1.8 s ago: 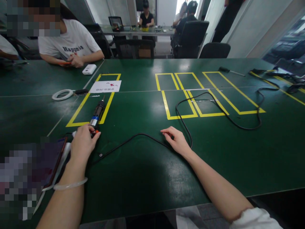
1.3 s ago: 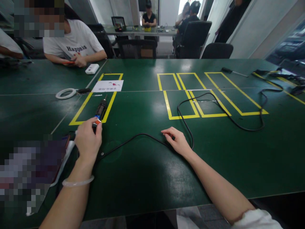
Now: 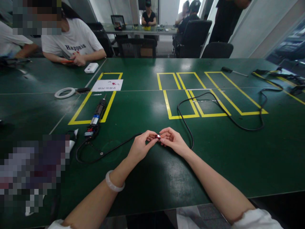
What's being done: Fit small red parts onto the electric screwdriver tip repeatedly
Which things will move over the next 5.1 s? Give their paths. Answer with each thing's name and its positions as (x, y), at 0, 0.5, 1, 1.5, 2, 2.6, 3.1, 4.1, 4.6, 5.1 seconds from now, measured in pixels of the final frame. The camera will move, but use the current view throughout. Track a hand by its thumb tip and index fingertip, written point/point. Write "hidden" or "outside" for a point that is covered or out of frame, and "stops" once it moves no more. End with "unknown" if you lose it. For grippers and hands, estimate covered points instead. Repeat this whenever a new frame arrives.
black corded electric screwdriver: (97, 116) (98, 114) (109, 116) (153, 120) (155, 121) (154, 121) (126, 119) (98, 115) stops
small red part: (158, 137) (160, 136) (160, 135) (163, 136) (162, 137) (155, 136) (124, 135) (97, 127) (143, 129) (158, 137)
left hand: (158, 140)/(158, 137) (108, 126)/(96, 117) (116, 130)/(108, 123) (155, 140)/(151, 124) (159, 140)/(154, 125) (157, 138)/(153, 124) (128, 135)/(122, 122) (101, 128)/(97, 127) (142, 129)/(143, 125) (158, 139)/(158, 135)
right hand: (160, 139)/(160, 135) (160, 138)/(161, 135) (161, 137)/(162, 134) (162, 138)/(163, 137) (161, 139)/(159, 137) (165, 136)/(159, 131) (166, 135)/(160, 133) (165, 135)/(159, 135) (164, 136)/(159, 135) (160, 139)/(159, 137)

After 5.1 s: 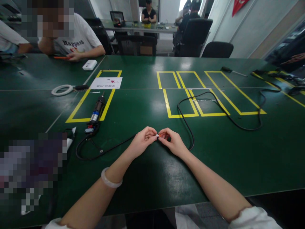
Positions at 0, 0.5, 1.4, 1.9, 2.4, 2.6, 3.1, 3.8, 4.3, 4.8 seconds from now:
black corded electric screwdriver: (96, 114) (96, 114) (97, 111) (104, 114) (145, 118) (150, 120) (151, 120) (133, 119) (96, 115) (95, 115)
small red part: (158, 135) (159, 135) (159, 134) (158, 134) (160, 134) (160, 134) (154, 135) (132, 134) (97, 131) (93, 128)
left hand: (158, 137)/(157, 134) (157, 137)/(158, 134) (109, 123)/(98, 113) (113, 128)/(104, 120) (148, 138)/(144, 123) (153, 141)/(150, 125) (156, 138)/(151, 123) (136, 135)/(132, 122) (102, 130)/(94, 121) (98, 127)/(94, 127)

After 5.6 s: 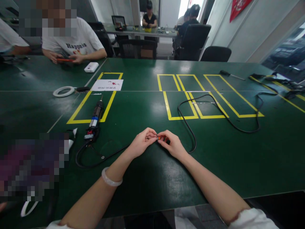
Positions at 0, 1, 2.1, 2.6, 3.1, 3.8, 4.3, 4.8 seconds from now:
black corded electric screwdriver: (96, 118) (96, 118) (105, 117) (149, 120) (154, 122) (154, 122) (154, 122) (141, 120)
small red part: (157, 137) (159, 138) (160, 137) (161, 136) (161, 138) (157, 137) (157, 137) (139, 135)
left hand: (157, 139)/(157, 135) (157, 136)/(157, 139) (113, 131)/(104, 125) (152, 140)/(147, 125) (156, 142)/(152, 126) (158, 140)/(151, 126) (156, 139)/(151, 125) (141, 136)/(136, 123)
right hand: (159, 141)/(157, 137) (159, 141)/(159, 139) (159, 140)/(159, 137) (161, 139)/(161, 137) (159, 140)/(161, 139) (164, 139)/(158, 138) (164, 138)/(157, 136) (166, 135)/(161, 132)

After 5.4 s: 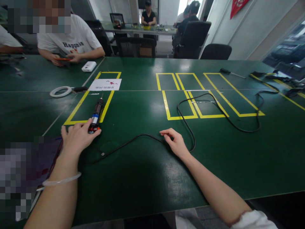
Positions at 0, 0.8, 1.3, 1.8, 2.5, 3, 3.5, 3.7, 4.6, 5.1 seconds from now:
black corded electric screwdriver: (97, 115) (92, 115) (92, 115) (92, 115) (92, 115) (92, 115) (93, 115) (101, 117) (154, 123) (154, 122)
small red part: (95, 129) (91, 123) (156, 136) (157, 138) (159, 138) stops
left hand: (101, 130)/(91, 120) (98, 124)/(94, 123) (154, 136)/(156, 134) (155, 141)/(157, 137) (157, 140)/(157, 139) (99, 126)/(86, 117) (100, 130)/(90, 124) (110, 129)/(100, 123) (158, 145)/(155, 128) (158, 142)/(155, 128)
right hand: (165, 135)/(160, 134) (164, 136)/(159, 135) (160, 141)/(156, 133) (158, 139)/(158, 138) (158, 142)/(158, 139) (159, 140)/(159, 138) (158, 141)/(159, 138) (158, 140)/(158, 137) (161, 140)/(159, 138) (161, 139)/(160, 138)

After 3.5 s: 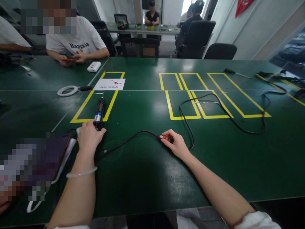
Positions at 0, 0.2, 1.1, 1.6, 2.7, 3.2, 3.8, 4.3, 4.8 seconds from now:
black corded electric screwdriver: (99, 114) (107, 115) (159, 122) (158, 122) (152, 121) (114, 112) (98, 111) stops
small red part: (163, 137) (163, 136) (164, 137) (163, 138) (151, 136) (112, 126) (96, 122) (96, 120) (159, 136)
left hand: (105, 128)/(96, 122) (115, 128)/(105, 122) (161, 144)/(158, 127) (161, 141)/(158, 127) (153, 138)/(150, 123) (117, 125)/(111, 115) (100, 124)/(95, 117) (101, 120)/(97, 118) (158, 138)/(158, 134)
right hand: (162, 140)/(162, 137) (162, 139)/(162, 136) (165, 139)/(163, 137) (165, 138)/(164, 137) (167, 136)/(162, 135) (169, 134)/(165, 133) (168, 135)/(164, 134) (168, 135)/(163, 134) (163, 141)/(159, 134)

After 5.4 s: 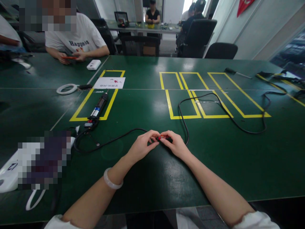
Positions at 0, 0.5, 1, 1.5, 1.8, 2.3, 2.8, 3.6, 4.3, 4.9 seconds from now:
black corded electric screwdriver: (98, 109) (98, 109) (98, 109) (99, 110) (109, 112) (147, 119) (153, 122) (153, 121) (117, 116) (99, 112)
small red part: (160, 137) (158, 137) (160, 136) (161, 137) (161, 136) (161, 136) (159, 137) (155, 137) (113, 131) (97, 127)
left hand: (159, 143)/(160, 137) (158, 140)/(159, 137) (126, 120)/(124, 113) (102, 124)/(94, 116) (117, 125)/(108, 117) (149, 140)/(145, 124) (156, 144)/(152, 127) (155, 139)/(151, 126) (118, 131)/(113, 120) (99, 129)/(93, 123)

